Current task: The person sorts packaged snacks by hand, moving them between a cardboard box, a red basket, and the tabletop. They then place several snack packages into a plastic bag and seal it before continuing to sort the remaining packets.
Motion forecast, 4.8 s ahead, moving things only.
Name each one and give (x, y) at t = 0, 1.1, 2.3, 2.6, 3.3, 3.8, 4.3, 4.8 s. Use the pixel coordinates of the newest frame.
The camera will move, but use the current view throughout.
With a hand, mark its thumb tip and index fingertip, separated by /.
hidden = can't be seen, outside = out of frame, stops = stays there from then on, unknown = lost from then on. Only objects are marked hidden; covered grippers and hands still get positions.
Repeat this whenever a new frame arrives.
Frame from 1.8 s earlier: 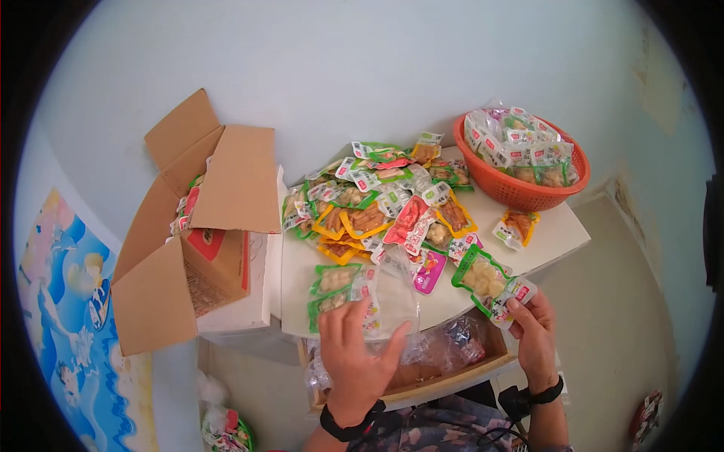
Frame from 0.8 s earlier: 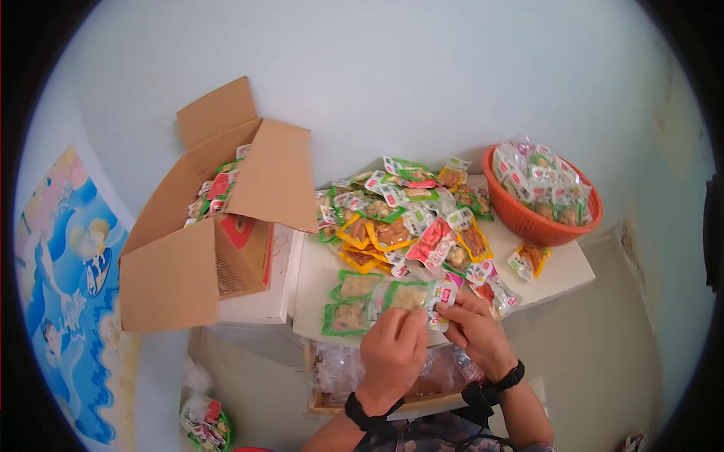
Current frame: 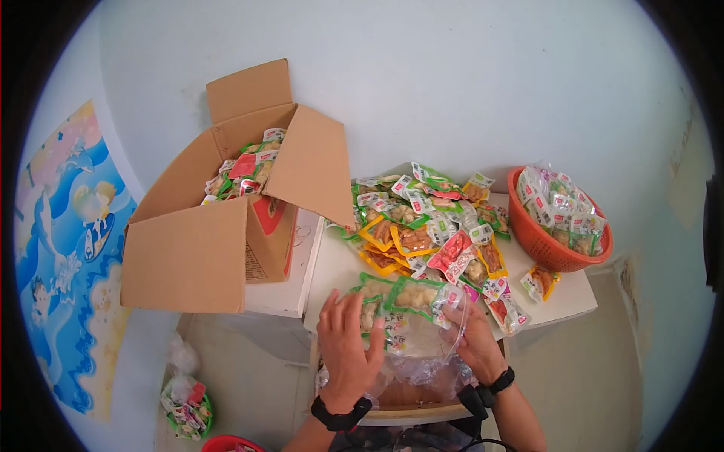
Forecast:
green snack packet: (428, 299) (396, 289) (384, 299) (381, 299) hidden hidden hidden hidden
clear zip bag with green snack packets: (402, 319) (394, 306) (394, 312) (391, 311) (393, 286) (419, 292) stops
left hand: (377, 324)/(365, 297) (358, 310)/(344, 258) (378, 304)/(344, 261) (374, 306)/(340, 261) (387, 321)/(353, 259) (405, 323)/(398, 306) (407, 313)/(400, 285) (400, 291)/(405, 281)
right hand: (447, 307)/(443, 296) (418, 294)/(412, 290) (421, 326)/(436, 308) (446, 298)/(444, 303) (426, 267)/(422, 256) (452, 331)/(486, 251) (446, 300)/(456, 255) (454, 282)/(451, 247)

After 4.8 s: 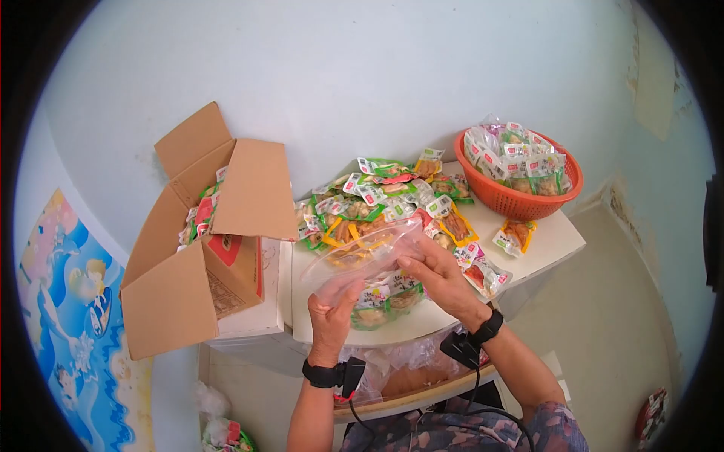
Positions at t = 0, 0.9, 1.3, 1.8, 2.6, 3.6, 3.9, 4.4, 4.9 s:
clear zip bag with green snack packets: (374, 279) (374, 287) (383, 291) (386, 292) (390, 313) (382, 317) (404, 304) (583, 135) (568, 153)
left hand: (358, 284)/(362, 273) (319, 259)/(334, 241) (339, 276)/(347, 260) (350, 278)/(342, 256) (383, 336)/(365, 298) (384, 340)/(368, 316) (389, 339)/(366, 294) (391, 338)/(371, 290) (388, 336)/(367, 288)
right hand: (402, 262)/(393, 230) (402, 254)/(389, 242) (410, 255)/(396, 252) (414, 259)/(413, 250) (426, 298)/(415, 297) (400, 314)/(401, 303) (424, 289)/(427, 283) (597, 131)/(604, 146) (579, 141)/(578, 145)

